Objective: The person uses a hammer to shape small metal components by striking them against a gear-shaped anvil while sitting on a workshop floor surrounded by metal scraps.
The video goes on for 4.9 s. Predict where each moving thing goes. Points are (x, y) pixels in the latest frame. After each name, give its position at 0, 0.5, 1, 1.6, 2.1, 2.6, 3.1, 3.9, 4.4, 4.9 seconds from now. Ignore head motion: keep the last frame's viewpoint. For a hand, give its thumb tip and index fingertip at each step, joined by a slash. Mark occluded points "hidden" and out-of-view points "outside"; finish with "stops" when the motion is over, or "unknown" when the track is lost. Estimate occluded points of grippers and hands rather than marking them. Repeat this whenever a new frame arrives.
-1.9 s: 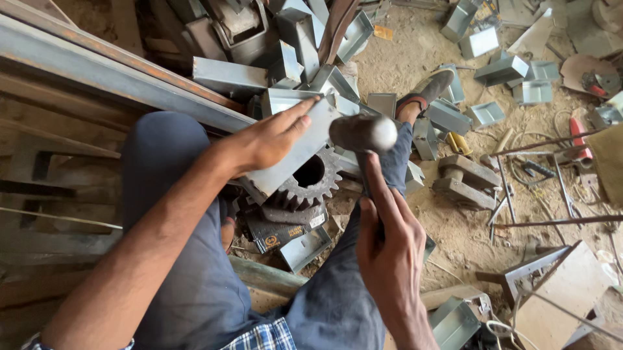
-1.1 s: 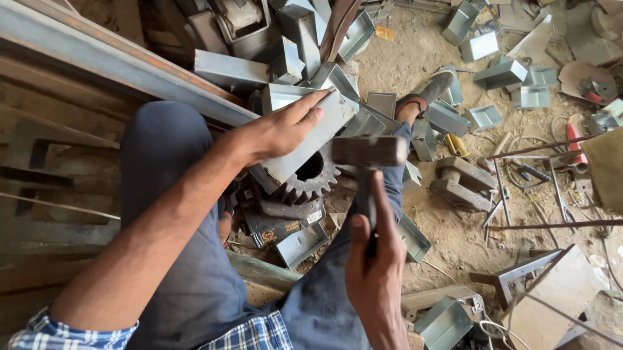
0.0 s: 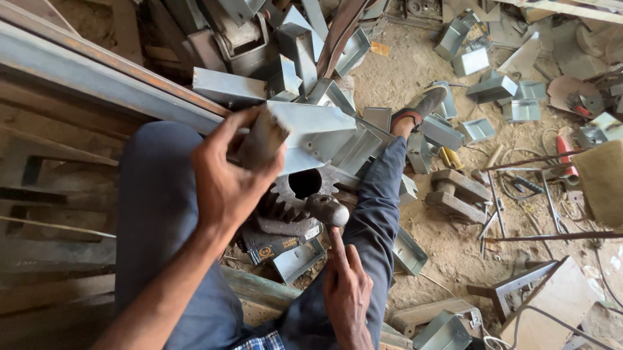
steel hammer: (330, 218) (334, 217) (331, 221) (458, 209) (476, 126) (401, 161) (419, 151) (364, 139) (324, 154) (378, 144)
welded sheet-metal box: (297, 134) (349, 144) (350, 152) (340, 152) (339, 151) (339, 148) (341, 151) (337, 158) (354, 153) (336, 153)
left hand: (281, 150)/(262, 112) (335, 149)/(355, 114) (325, 136)/(328, 133) (307, 138)/(310, 127) (307, 137)/(307, 131) (309, 139)/(306, 129) (310, 133)/(309, 126) (309, 135)/(309, 127) (322, 144)/(311, 127) (311, 136)/(311, 124)
right hand: (333, 259)/(338, 226) (334, 257)/(341, 227) (335, 260)/(340, 227) (441, 259)/(473, 227) (475, 218)/(489, 154) (415, 239)/(408, 177) (418, 219)/(424, 162) (375, 213)/(378, 153) (355, 225)/(339, 164) (386, 219)/(394, 155)

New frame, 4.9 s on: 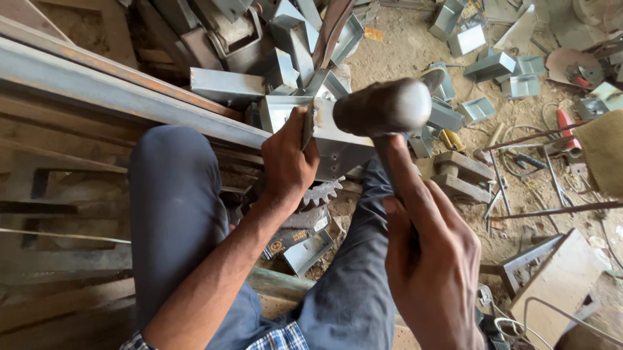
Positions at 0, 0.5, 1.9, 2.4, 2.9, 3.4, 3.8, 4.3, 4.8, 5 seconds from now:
steel hammer: (384, 128) (380, 126) (364, 160) stops
left hand: (310, 127)/(310, 115) (307, 126)/(305, 112) (303, 140)/(306, 120) (301, 139)/(307, 115) (300, 141)/(307, 120) (301, 141)/(306, 118) (300, 142)/(307, 120) (300, 143)/(306, 120) (302, 138)/(308, 116) (303, 138)/(307, 117)
right hand: (395, 203)/(401, 138) (401, 202)/(399, 138) (329, 172)/(338, 176) (327, 171)/(337, 168) (326, 174)/(339, 167) (325, 175)/(336, 167) (327, 174)/(337, 166) (327, 175)/(338, 166) (327, 174)/(337, 172) (328, 174)/(338, 172)

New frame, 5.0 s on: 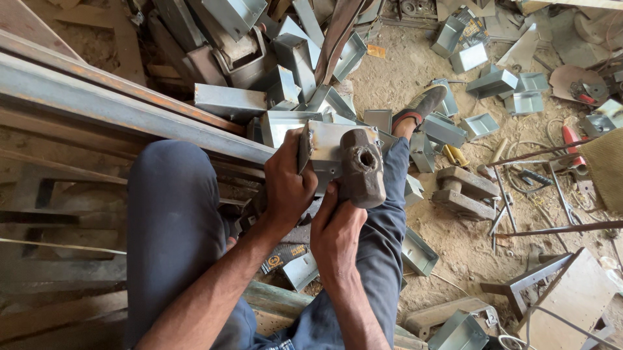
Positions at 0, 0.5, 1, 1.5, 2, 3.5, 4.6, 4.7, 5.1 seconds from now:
steel hammer: (360, 175) (358, 175) (359, 176) (360, 176) (368, 171) (405, 133) (394, 164) stops
right hand: (328, 191)/(339, 189) (326, 192)/(339, 186) (326, 192)/(339, 186) (325, 192)/(337, 187) (348, 204)/(348, 205) (417, 176)/(415, 189) (388, 205)/(393, 202) (388, 205)/(392, 206) (385, 205)/(393, 200)

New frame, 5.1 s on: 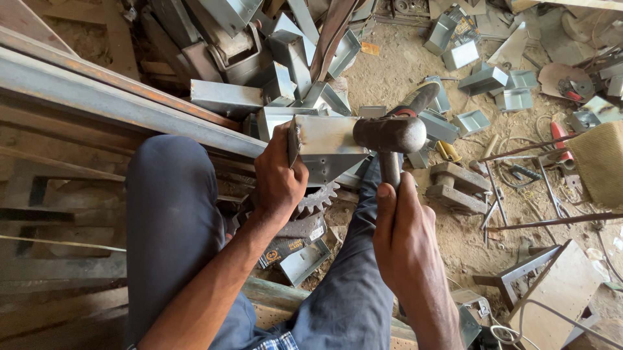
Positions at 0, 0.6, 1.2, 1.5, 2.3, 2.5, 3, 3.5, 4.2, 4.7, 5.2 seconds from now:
right hand: (383, 191)/(390, 187) (381, 193)/(388, 194) (378, 196)/(390, 186) (378, 196)/(395, 177) (379, 196)/(398, 174) (377, 196)/(397, 173) (379, 194)/(399, 171) (379, 193)/(397, 173) (379, 194)/(398, 174) (379, 193)/(394, 179) (377, 194)/(391, 182)

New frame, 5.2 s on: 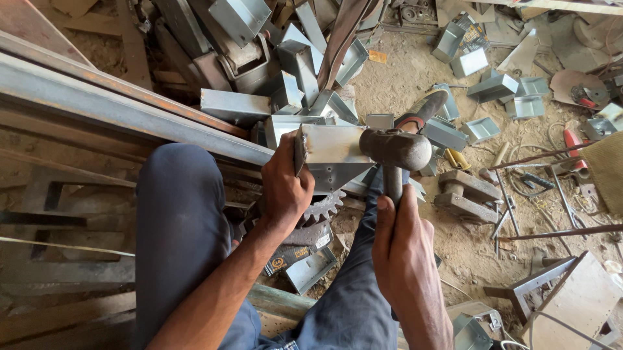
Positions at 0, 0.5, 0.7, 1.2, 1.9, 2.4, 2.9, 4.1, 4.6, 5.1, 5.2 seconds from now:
steel hammer: (392, 165) (393, 165) (392, 166) (393, 162) (399, 155) (411, 164) (384, 179) (378, 153) (374, 154) (356, 168) (376, 166)
welded sheet-metal box: (334, 157) (334, 156) (334, 157) (334, 155) (333, 157) (332, 158) (331, 155) (324, 147) (324, 153) stops
right hand: (382, 205)/(396, 193) (382, 205)/(399, 189) (381, 205)/(399, 187) (384, 201)/(392, 200) (409, 196)/(400, 210) (424, 211)/(429, 217) (383, 222)/(401, 213) (391, 202)/(400, 192) (386, 206)/(389, 210) (380, 210)/(381, 202) (386, 212)/(386, 206)

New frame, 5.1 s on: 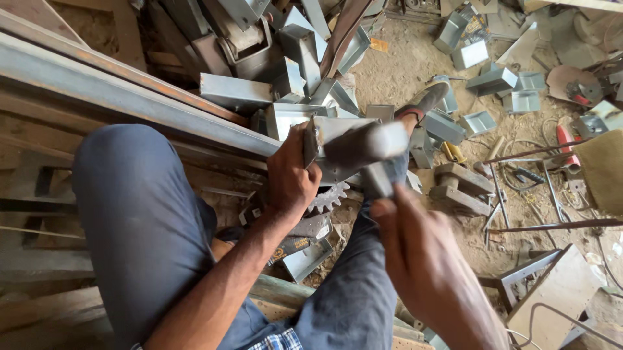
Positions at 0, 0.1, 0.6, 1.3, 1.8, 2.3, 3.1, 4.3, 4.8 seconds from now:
steel hammer: (372, 163) (393, 162) (464, 133) (436, 179) (504, 143) (436, 147) (408, 160) (420, 238) (435, 193)
welded sheet-metal box: (329, 149) (331, 151) (340, 150) (303, 164) (298, 169) (297, 169) (295, 168) (315, 161) (349, 161)
left hand: (308, 154)/(309, 126) (310, 153)/(308, 125) (305, 157)/(303, 122) (310, 155)/(320, 134) (310, 158)/(312, 147) (312, 159)/(315, 145) (310, 159)/(312, 146) (313, 148)/(319, 126) (318, 169)/(319, 139)
right hand: (396, 206)/(394, 198) (402, 208)/(400, 202) (456, 196)/(440, 209) (448, 218)/(430, 235) (469, 199)/(444, 211) (432, 192)/(420, 198) (406, 198)/(399, 212) (427, 270)/(403, 289) (432, 229)/(417, 231)

